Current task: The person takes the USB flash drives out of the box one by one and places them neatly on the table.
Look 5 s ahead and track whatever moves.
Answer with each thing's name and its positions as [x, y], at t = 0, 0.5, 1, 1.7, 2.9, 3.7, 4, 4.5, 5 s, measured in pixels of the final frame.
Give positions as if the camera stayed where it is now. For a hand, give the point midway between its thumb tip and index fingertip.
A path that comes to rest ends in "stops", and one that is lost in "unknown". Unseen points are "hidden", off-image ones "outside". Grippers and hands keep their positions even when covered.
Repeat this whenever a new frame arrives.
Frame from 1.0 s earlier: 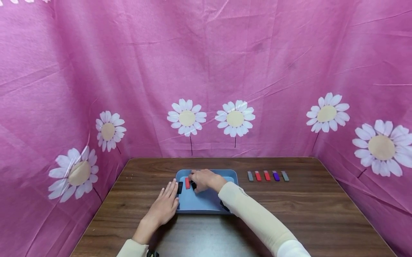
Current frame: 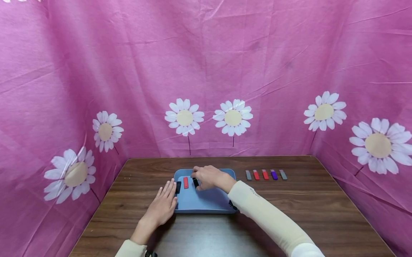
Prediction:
black USB flash drive with silver band: [196, 183] [200, 183] [210, 181] [229, 180] [244, 183] [251, 188] [252, 192] stops
right hand: [197, 186] [202, 186] [212, 183] [231, 182] [247, 184] [254, 191] [255, 193] [255, 196] [256, 197]

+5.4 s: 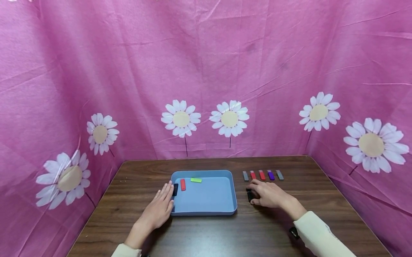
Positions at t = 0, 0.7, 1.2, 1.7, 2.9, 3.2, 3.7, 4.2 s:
right hand: [253, 198] [254, 193] [242, 190] [225, 185] [193, 184] [188, 185] [181, 188] [178, 190]

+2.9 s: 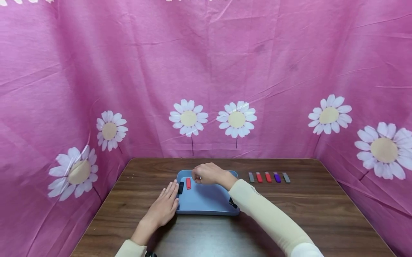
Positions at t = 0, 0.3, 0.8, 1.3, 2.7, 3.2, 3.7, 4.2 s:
black USB flash drive: [181, 188] [181, 188] [181, 188] [181, 188] [187, 187] [189, 188] [196, 186] [206, 186]
right hand: [199, 183] [193, 184] [186, 186] [183, 189] [189, 191] [191, 191] [198, 190] [209, 190]

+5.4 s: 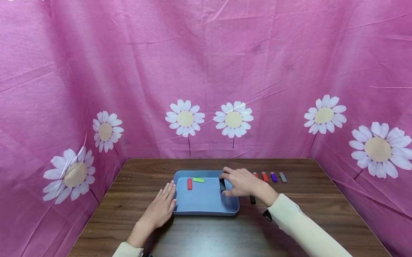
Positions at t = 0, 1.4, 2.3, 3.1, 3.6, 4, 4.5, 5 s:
black USB flash drive: [223, 186] [249, 186] [261, 191] [262, 195] stops
right hand: [225, 189] [253, 188] [266, 193] [265, 199] [266, 199] [266, 198] [265, 195] [257, 190]

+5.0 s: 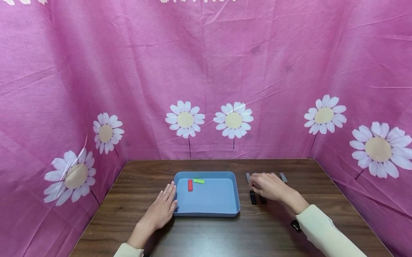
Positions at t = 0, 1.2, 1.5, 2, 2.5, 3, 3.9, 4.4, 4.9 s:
right hand: [257, 190] [229, 182] [221, 180] [212, 180] [205, 181] [198, 181] [192, 189] stops

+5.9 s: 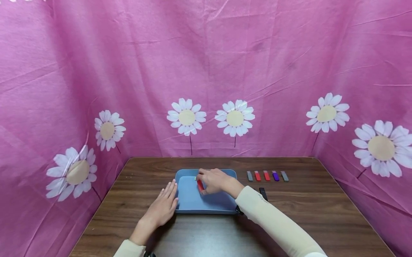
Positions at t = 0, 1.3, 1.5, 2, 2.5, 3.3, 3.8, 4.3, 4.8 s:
red USB flash drive: [200, 185] [221, 184] [224, 184] [231, 183] [241, 185] [256, 186] [264, 189] [271, 191] [271, 193]
right hand: [203, 190] [224, 188] [227, 188] [234, 187] [244, 186] [260, 188] [268, 189] [275, 192] [275, 195]

